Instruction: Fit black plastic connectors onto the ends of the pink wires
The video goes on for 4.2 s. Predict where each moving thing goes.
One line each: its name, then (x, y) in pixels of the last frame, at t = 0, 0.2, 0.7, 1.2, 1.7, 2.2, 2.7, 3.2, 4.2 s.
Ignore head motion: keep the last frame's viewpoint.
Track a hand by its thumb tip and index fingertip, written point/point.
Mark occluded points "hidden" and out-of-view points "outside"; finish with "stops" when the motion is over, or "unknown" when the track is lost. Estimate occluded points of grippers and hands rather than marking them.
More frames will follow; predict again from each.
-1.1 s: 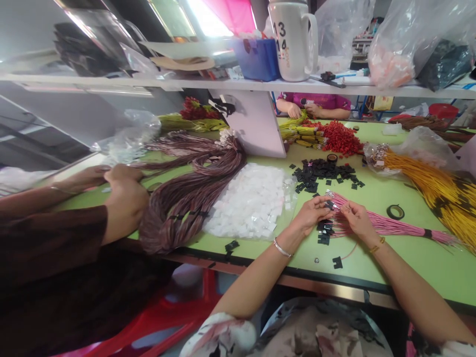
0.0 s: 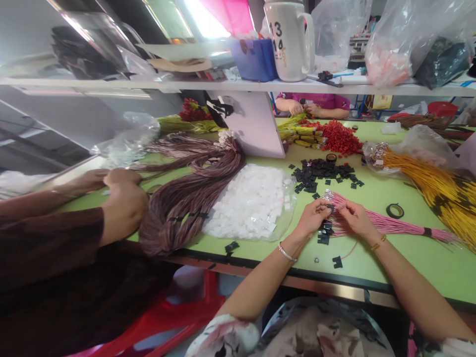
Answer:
left hand: (229, 213)/(227, 209) (227, 218)/(227, 214) (209, 202)/(216, 202) (220, 203)/(223, 199) (226, 210)/(225, 204) (224, 209)/(223, 204) (227, 213)/(226, 207) (223, 210)/(223, 209) (219, 203)/(217, 203)
right hand: (232, 210)/(235, 218) (230, 213)/(232, 219) (236, 216)/(238, 213) (235, 207)/(238, 207) (233, 210)/(230, 209) (234, 207)/(233, 211) (234, 211)/(232, 215) (231, 213)/(231, 218) (231, 208)/(231, 213)

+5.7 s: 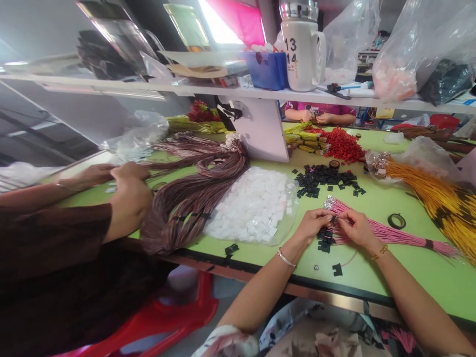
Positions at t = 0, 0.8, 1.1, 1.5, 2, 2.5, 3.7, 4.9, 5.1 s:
black plastic connector: hidden hidden hidden hidden hidden hidden (316, 194) (336, 210) (334, 211)
left hand: (230, 220)/(230, 217) (217, 223)/(222, 211) (215, 231)/(227, 215) (237, 253)/(236, 248) (248, 277)/(239, 261) (206, 200)/(209, 193) (212, 200)/(214, 198) (230, 213)/(230, 208) (231, 213)/(230, 211)
right hand: (234, 221)/(234, 226) (235, 224)/(231, 221) (237, 237)/(237, 243) (235, 231)/(234, 228) (233, 217)/(235, 214) (234, 221)/(237, 220) (238, 211)/(242, 214) (238, 211)/(243, 214) (237, 215)/(239, 216)

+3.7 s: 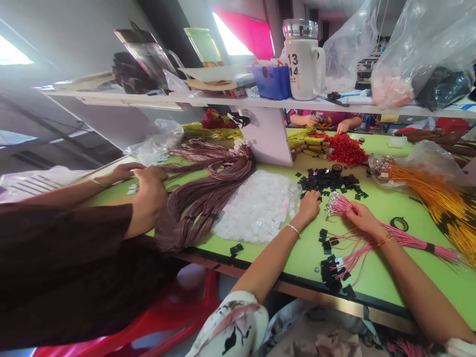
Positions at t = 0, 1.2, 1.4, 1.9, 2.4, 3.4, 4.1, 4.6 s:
black plastic connector: (320, 198) (339, 215) (337, 216) (336, 216) hidden hidden hidden hidden
left hand: (214, 203)/(216, 201) (232, 217)/(232, 211) (232, 217)/(232, 215) (234, 217)/(233, 217) (207, 203)/(210, 201) (241, 215)/(241, 215) (235, 214)/(233, 210) (234, 221)/(235, 208)

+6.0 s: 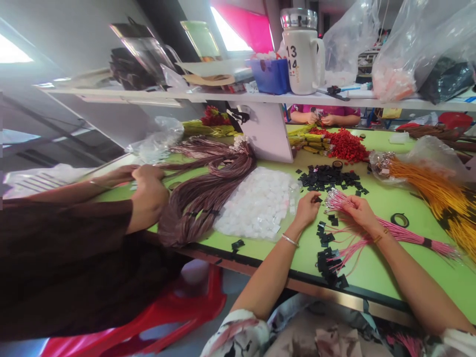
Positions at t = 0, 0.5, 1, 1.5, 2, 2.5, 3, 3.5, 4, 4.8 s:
black plastic connector: (316, 199) (332, 207) (331, 211) (331, 218) hidden hidden hidden hidden hidden hidden
left hand: (213, 206)/(217, 199) (229, 211)/(229, 205) (230, 210)/(230, 207) (227, 219)/(230, 218) (206, 201)/(210, 200) (227, 208)/(228, 202) (227, 209)/(227, 202) (228, 209)/(228, 204) (228, 212)/(229, 207) (213, 206)/(216, 204)

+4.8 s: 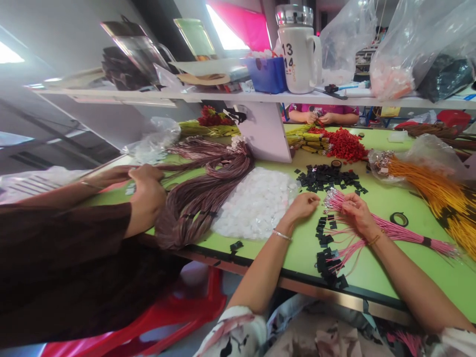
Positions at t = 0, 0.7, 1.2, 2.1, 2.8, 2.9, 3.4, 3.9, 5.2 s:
black plastic connector: hidden (313, 195) (326, 206) (329, 208) hidden hidden hidden hidden hidden
black plastic connector: hidden hidden hidden hidden (319, 191) (318, 190) (329, 206) (330, 211) (330, 213)
left hand: (213, 206)/(216, 205) (205, 201)/(210, 199) (223, 207)/(220, 205) (226, 211)/(225, 207) (214, 196)/(215, 193) (212, 197)/(214, 194) (226, 209)/(224, 204) (227, 213)/(226, 208) (226, 211)/(226, 209)
right hand: (236, 207)/(239, 203) (231, 205)/(232, 209) (230, 205)/(231, 208) (228, 210)/(229, 215) (233, 211)/(234, 209) (232, 210)/(234, 209) (229, 208)/(233, 213) (228, 212)/(233, 217) (230, 213)/(230, 217)

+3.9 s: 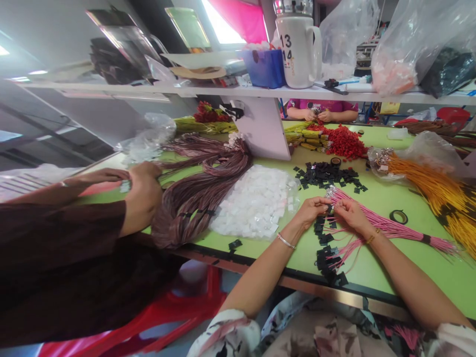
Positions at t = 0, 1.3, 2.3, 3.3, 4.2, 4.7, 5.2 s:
black plastic connector: hidden hidden hidden (325, 206) (324, 218) hidden hidden
left hand: (226, 211)/(226, 206) (225, 208)/(225, 206) (202, 197)/(206, 194) (222, 206)/(221, 205) (225, 229)/(228, 229) (233, 245)/(233, 246) (205, 190)/(211, 185)
right hand: (228, 210)/(233, 215) (229, 211)/(229, 215) (232, 210)/(233, 210) (228, 209)/(232, 215) (235, 210)/(232, 204) (235, 205)/(236, 206) (230, 210)/(232, 212)

